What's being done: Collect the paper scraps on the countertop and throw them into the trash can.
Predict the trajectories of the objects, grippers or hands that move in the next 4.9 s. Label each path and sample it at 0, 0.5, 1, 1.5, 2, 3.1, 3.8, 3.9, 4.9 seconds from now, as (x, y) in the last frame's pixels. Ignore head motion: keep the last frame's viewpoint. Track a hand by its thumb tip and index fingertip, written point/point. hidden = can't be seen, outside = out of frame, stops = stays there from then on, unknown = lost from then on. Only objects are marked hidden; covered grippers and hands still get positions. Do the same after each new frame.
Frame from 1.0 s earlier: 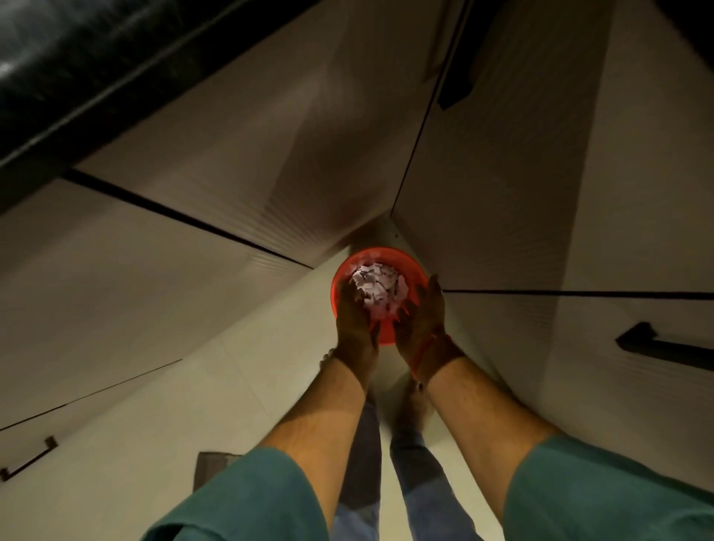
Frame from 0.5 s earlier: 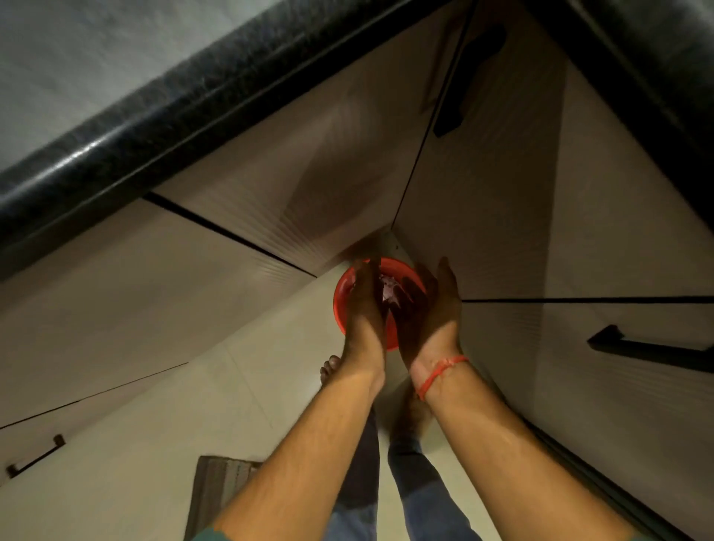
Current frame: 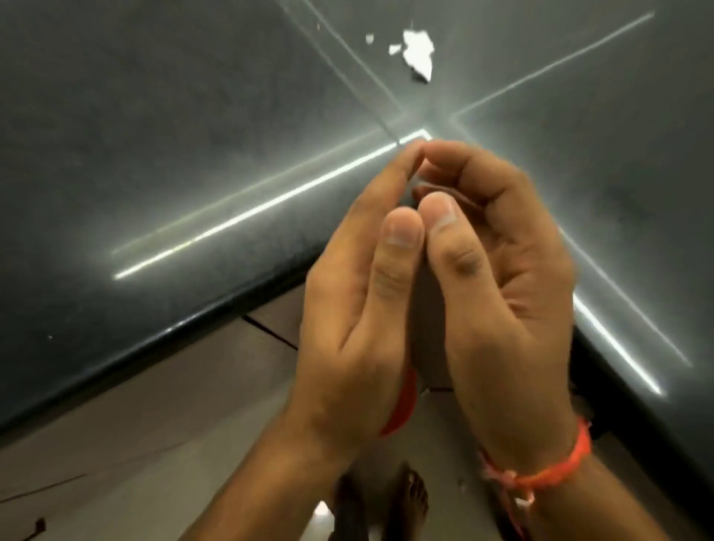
white paper scrap: (418, 47) (418, 47) (415, 36) (452, 14) (450, 21) outside (471, 36) (473, 35) (423, 37)
white paper scrap: (421, 65) (421, 65) (421, 65) (421, 65) (421, 65) (431, 58) (333, 15) (333, 20) (335, 40)
left hand: (402, 226)/(416, 168) (393, 60)/(367, 22) (393, 36)/(376, 6) (423, 33)/(428, 17) (365, 23)/outside (452, 43)/(434, 26) outside (328, 12)/outside (351, 7)/(356, 17)
right hand: (436, 220)/(434, 174) (414, 79)/(448, 36) (416, 29)/(413, 30) outside outside/(454, 3) outside (490, 9)/(479, 15) (496, 11)/(484, 18) (402, 22)/(406, 31)

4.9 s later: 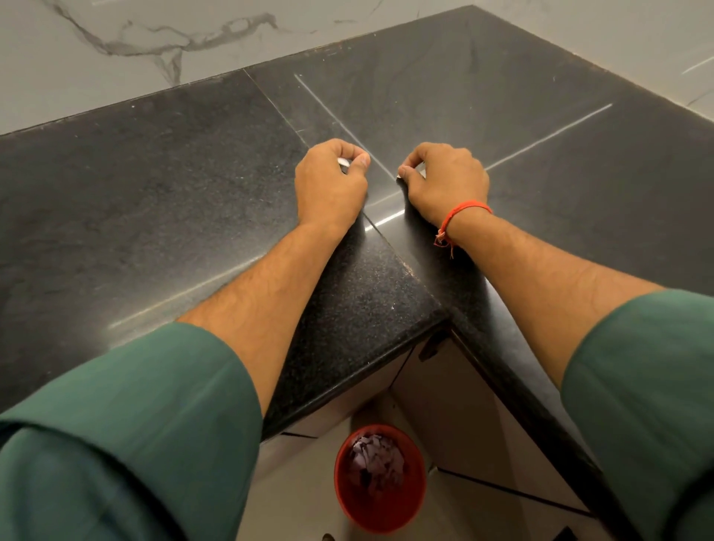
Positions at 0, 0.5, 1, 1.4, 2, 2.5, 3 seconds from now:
white paper scrap: (423, 172) (425, 194) (464, 303) (466, 307) (469, 314) (471, 319) (504, 404)
white paper scrap: (344, 163) (342, 161) (341, 186) (340, 217) (339, 281) (338, 283) (363, 364)
tiny white paper bit: (398, 177) (397, 186) (409, 266) (404, 274) (411, 337) hidden hidden
left hand: (362, 154)/(366, 161) (361, 152)/(364, 159) (366, 177)/(369, 185) (367, 209)/(371, 214) (371, 271)/(379, 278) (371, 275)/(377, 281) (394, 356)/(405, 364)
right hand: (405, 162)/(408, 166) (406, 178)/(398, 172) (429, 283)/(412, 264) (418, 287)/(403, 264) (417, 335)/(415, 331) (423, 312)/(430, 310) (442, 369)/(443, 380)

